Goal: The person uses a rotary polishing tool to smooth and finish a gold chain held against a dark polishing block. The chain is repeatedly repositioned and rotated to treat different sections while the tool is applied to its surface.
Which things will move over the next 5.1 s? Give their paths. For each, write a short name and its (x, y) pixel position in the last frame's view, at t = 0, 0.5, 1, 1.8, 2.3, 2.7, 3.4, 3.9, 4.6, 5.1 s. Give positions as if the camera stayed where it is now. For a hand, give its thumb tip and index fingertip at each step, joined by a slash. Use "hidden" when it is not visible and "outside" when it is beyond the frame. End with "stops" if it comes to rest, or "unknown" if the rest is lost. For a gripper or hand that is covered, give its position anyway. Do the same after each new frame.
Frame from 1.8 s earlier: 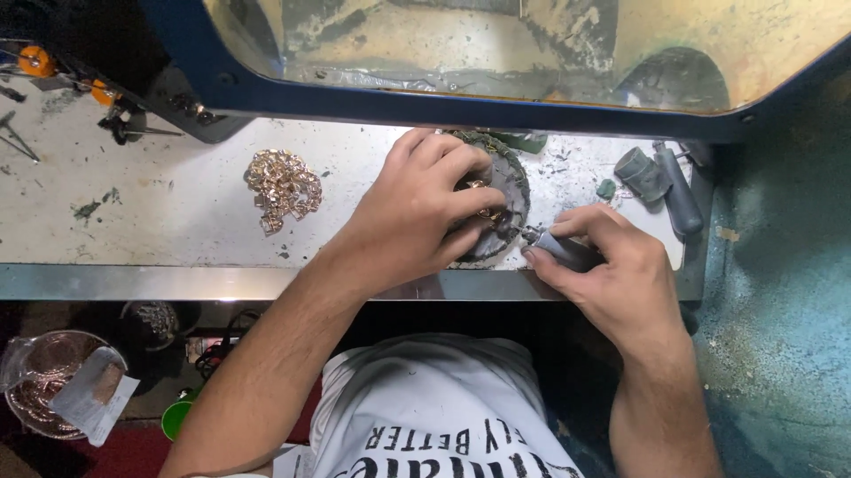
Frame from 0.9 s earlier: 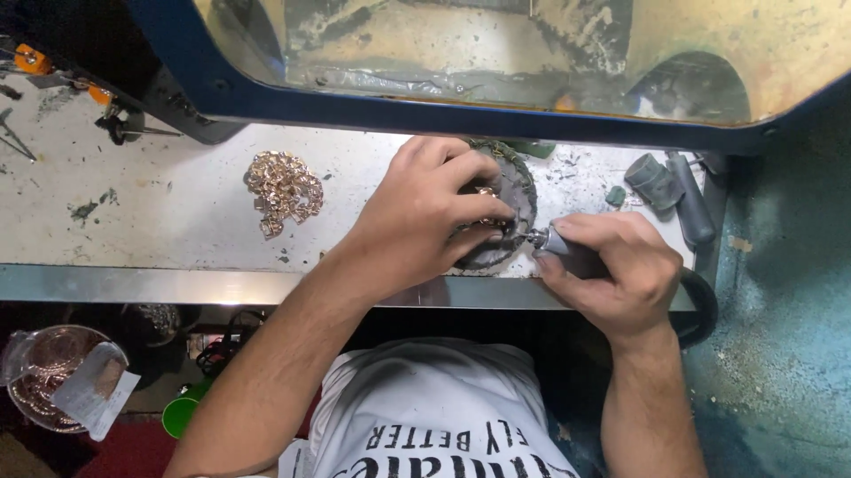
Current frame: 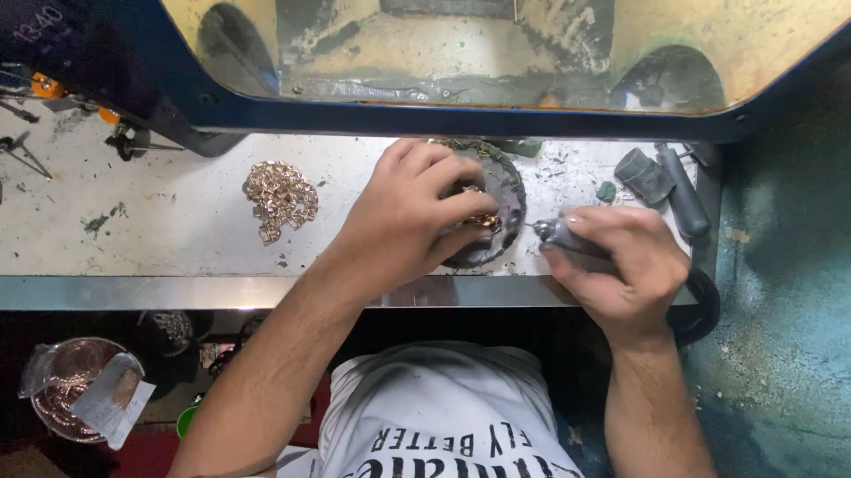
gold curb-link chain: (479, 208) (474, 203) (477, 213) (437, 233) (526, 254) (513, 252) (515, 248) (522, 241) (511, 221) (510, 222)
gray rotary polishing tool: (574, 240) (565, 247) (588, 238) (634, 264) (624, 254) (587, 239) (585, 232) (600, 236) (584, 229) (576, 229)
left hand: (488, 226)/(487, 208) (489, 228)/(495, 206) (485, 224)/(500, 175) (488, 230)/(483, 210) (519, 278)/(505, 265) (468, 262)/(471, 257) (461, 225)/(459, 236) (460, 243)/(468, 229) (455, 233)/(468, 209) (443, 205)/(498, 164)
right hand: (545, 246)/(573, 223) (533, 242)/(557, 227) (554, 239)/(587, 218) (571, 272)/(617, 217) (578, 250)/(580, 216) (545, 244)/(551, 212) (551, 247)/(551, 213) (565, 243)/(563, 226) (547, 236)/(549, 214) (538, 234)/(542, 221)

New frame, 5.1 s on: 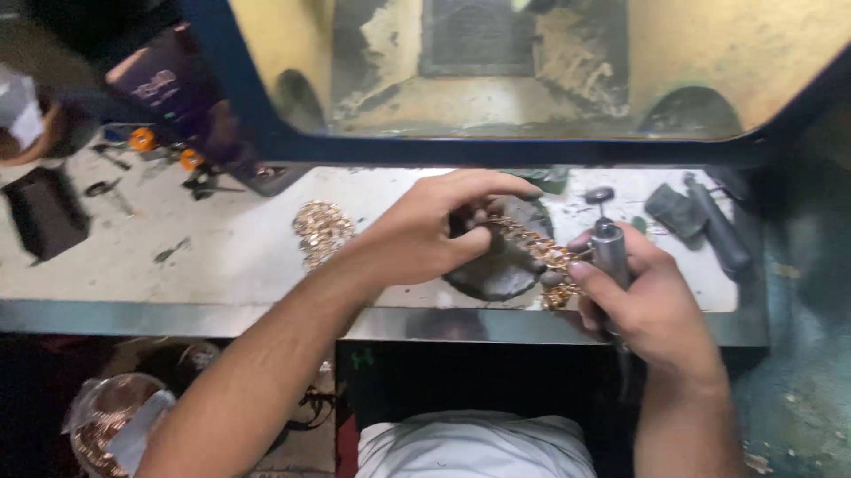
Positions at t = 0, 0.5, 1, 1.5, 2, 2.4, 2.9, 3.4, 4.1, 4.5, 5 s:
gold curb-link chain: (543, 251) (533, 254) (537, 255) (552, 251) (549, 249) (555, 256) (537, 244) (539, 254) (551, 252) (525, 258) (516, 264)
gray rotary polishing tool: (610, 259) (612, 265) (617, 263) (623, 260) (627, 264) (627, 266) (619, 270) (615, 250) (633, 246) (632, 271) (597, 257)
left hand: (476, 233)/(529, 194) (479, 232)/(514, 217) (486, 252)/(501, 233) (535, 243)/(543, 212) (528, 236)/(550, 220) (530, 243)/(541, 235) (526, 227)/(542, 200) (540, 248)/(558, 220) (531, 257)/(560, 219) (543, 289)/(567, 243) (516, 276)/(502, 244)
right hand: (571, 265)/(574, 253) (574, 271)/(572, 265) (575, 269)/(573, 254) (582, 262)/(575, 245) (587, 266)/(580, 251) (587, 269)/(583, 255) (584, 276)/(574, 268) (570, 255)/(579, 231) (588, 250)/(598, 225) (566, 265)/(603, 238) (550, 258)/(574, 218)

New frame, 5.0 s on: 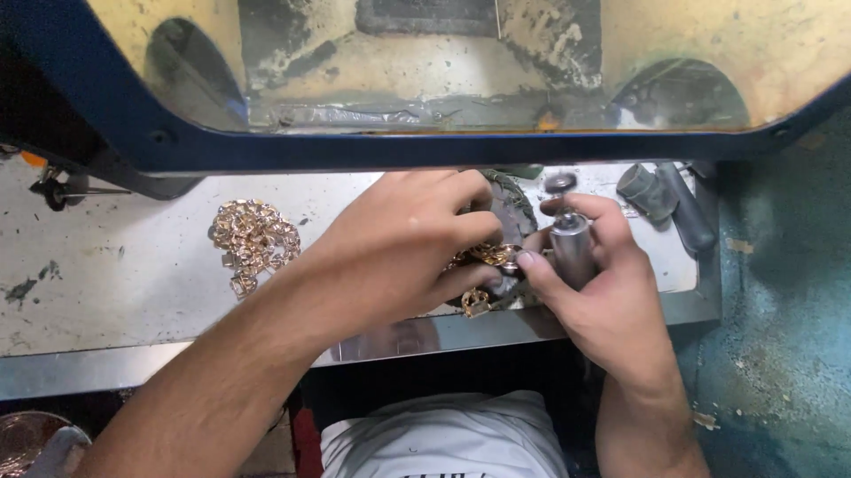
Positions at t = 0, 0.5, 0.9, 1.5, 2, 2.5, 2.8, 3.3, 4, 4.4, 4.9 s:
gold curb-link chain: (487, 264) (485, 258) (491, 253) (502, 254) (494, 249) (505, 255) (491, 254) (494, 245) (504, 237) stops
gray rotary polishing tool: (573, 252) (604, 261) (584, 268) (598, 258) (611, 253) (626, 252) (612, 254) (590, 254) (591, 214) (596, 270) (578, 270)
left hand: (488, 278)/(473, 245) (485, 253)/(497, 212) (495, 248)/(506, 232) (508, 235)/(503, 239) (514, 252)/(520, 198) (529, 306)/(556, 193) (517, 294)/(544, 248) (479, 253)/(481, 243) (490, 246)/(506, 226) (491, 244)/(505, 226) (490, 239)/(472, 231)
right hand: (522, 254)/(547, 209) (550, 258)/(586, 203) (507, 286)/(559, 220) (535, 250)/(571, 199) (546, 244)/(577, 200) (542, 262)/(580, 205) (537, 248)/(576, 206) (554, 246)/(603, 222) (558, 217)/(598, 189) (563, 272)/(601, 246) (544, 266)/(574, 245)

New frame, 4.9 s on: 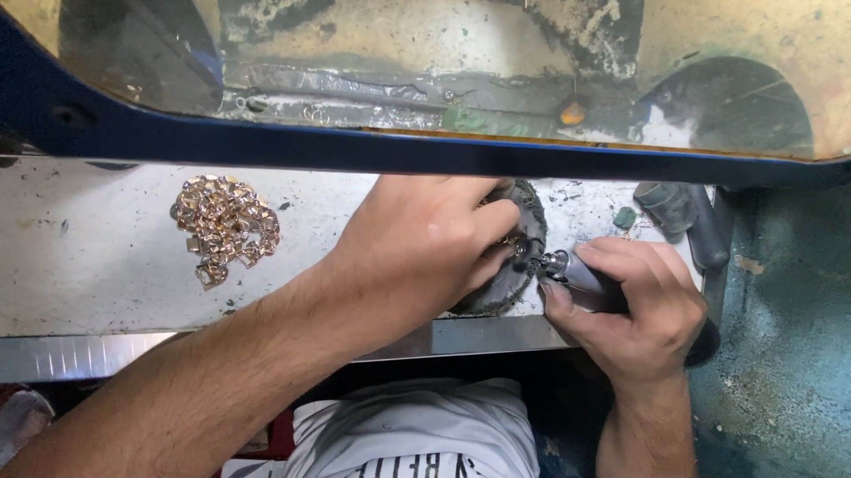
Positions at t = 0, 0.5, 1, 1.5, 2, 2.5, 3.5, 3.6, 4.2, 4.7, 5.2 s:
gold curb-link chain: (509, 242) (495, 217) (495, 217) (516, 241) (512, 242) (512, 240) (488, 239) (492, 238) (510, 242) (512, 241) (519, 245)
gray rotary polishing tool: (585, 280) (587, 280) (591, 275) (592, 270) (605, 272) (580, 294) (582, 233) (584, 230) (610, 236) (598, 294) (570, 305)
left hand: (495, 240)/(478, 232) (506, 247)/(503, 244) (505, 239)/(501, 250) (497, 242)/(486, 229) (502, 250)/(483, 233) (506, 253)/(472, 247) (502, 264)/(481, 230) (502, 257)/(499, 229) (495, 249)/(485, 236) (493, 250)/(482, 239) (497, 237)/(479, 244)
right hand: (548, 272)/(584, 253) (547, 288)/(584, 253) (548, 279)/(585, 250) (546, 270)/(588, 242) (562, 278)/(602, 245) (556, 292)/(583, 270) (532, 252)/(565, 190) (537, 251)/(571, 187) (584, 236)/(642, 206) (563, 299)/(602, 268) (549, 305)/(582, 281)

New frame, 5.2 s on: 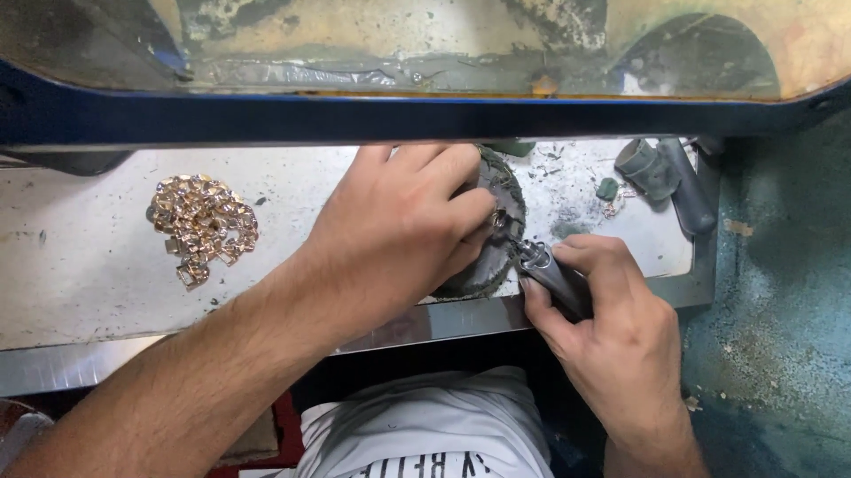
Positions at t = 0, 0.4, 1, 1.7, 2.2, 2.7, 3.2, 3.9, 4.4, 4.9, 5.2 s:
gold curb-link chain: (496, 222) (480, 208) (477, 204) (474, 198) (475, 205) (445, 185) (446, 201) (447, 194) (465, 208) (469, 208) (462, 199)
gray rotary polishing tool: (555, 280) (586, 256) (567, 260) (578, 255) (652, 241) (669, 237) (734, 211) (735, 176) (669, 255) (599, 242) (567, 245)
left hand: (475, 216)/(456, 224) (475, 220)/(491, 213) (466, 218)/(486, 209) (469, 209)/(474, 218) (466, 210)/(475, 200) (452, 216)/(458, 160) (456, 202)/(455, 193) (453, 208)/(469, 177) (451, 227)/(459, 206) (462, 223)/(473, 202) (471, 220)/(482, 204)
right hand: (535, 282)/(565, 254) (563, 264)/(593, 232) (538, 258)/(568, 240) (537, 260)/(578, 226) (624, 238)/(667, 215) (634, 240)/(681, 212) (733, 209)/(772, 193) (672, 159)/(782, 121) (620, 239)/(700, 212) (577, 240)/(606, 214) (528, 254)/(558, 223)

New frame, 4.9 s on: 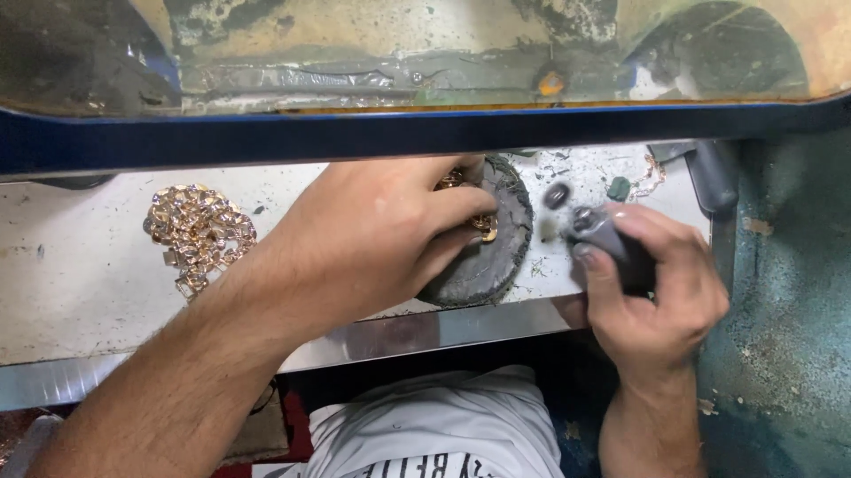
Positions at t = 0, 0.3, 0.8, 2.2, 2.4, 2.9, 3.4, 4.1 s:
gold curb-link chain: (476, 216) (469, 207) (485, 222) (523, 247) (516, 248) (514, 272) (494, 253) (493, 263)
gray rotary polishing tool: (613, 248) (580, 252) (585, 247) (625, 262) (647, 257) (666, 269) (670, 270) (656, 271)
left hand: (469, 232)/(480, 210) (478, 229)/(490, 211) (488, 227)/(450, 226) (525, 262)/(523, 242) (522, 292)/(527, 231) (501, 288)/(512, 264) (499, 260)/(524, 217) (528, 337)/(531, 269)
right hand: (590, 247)/(620, 218) (538, 261)/(570, 229) (548, 257)/(577, 220) (567, 256)/(609, 203) (583, 256)/(635, 196) (578, 262)/(645, 207) (593, 278)/(643, 214) (555, 264)/(626, 205)

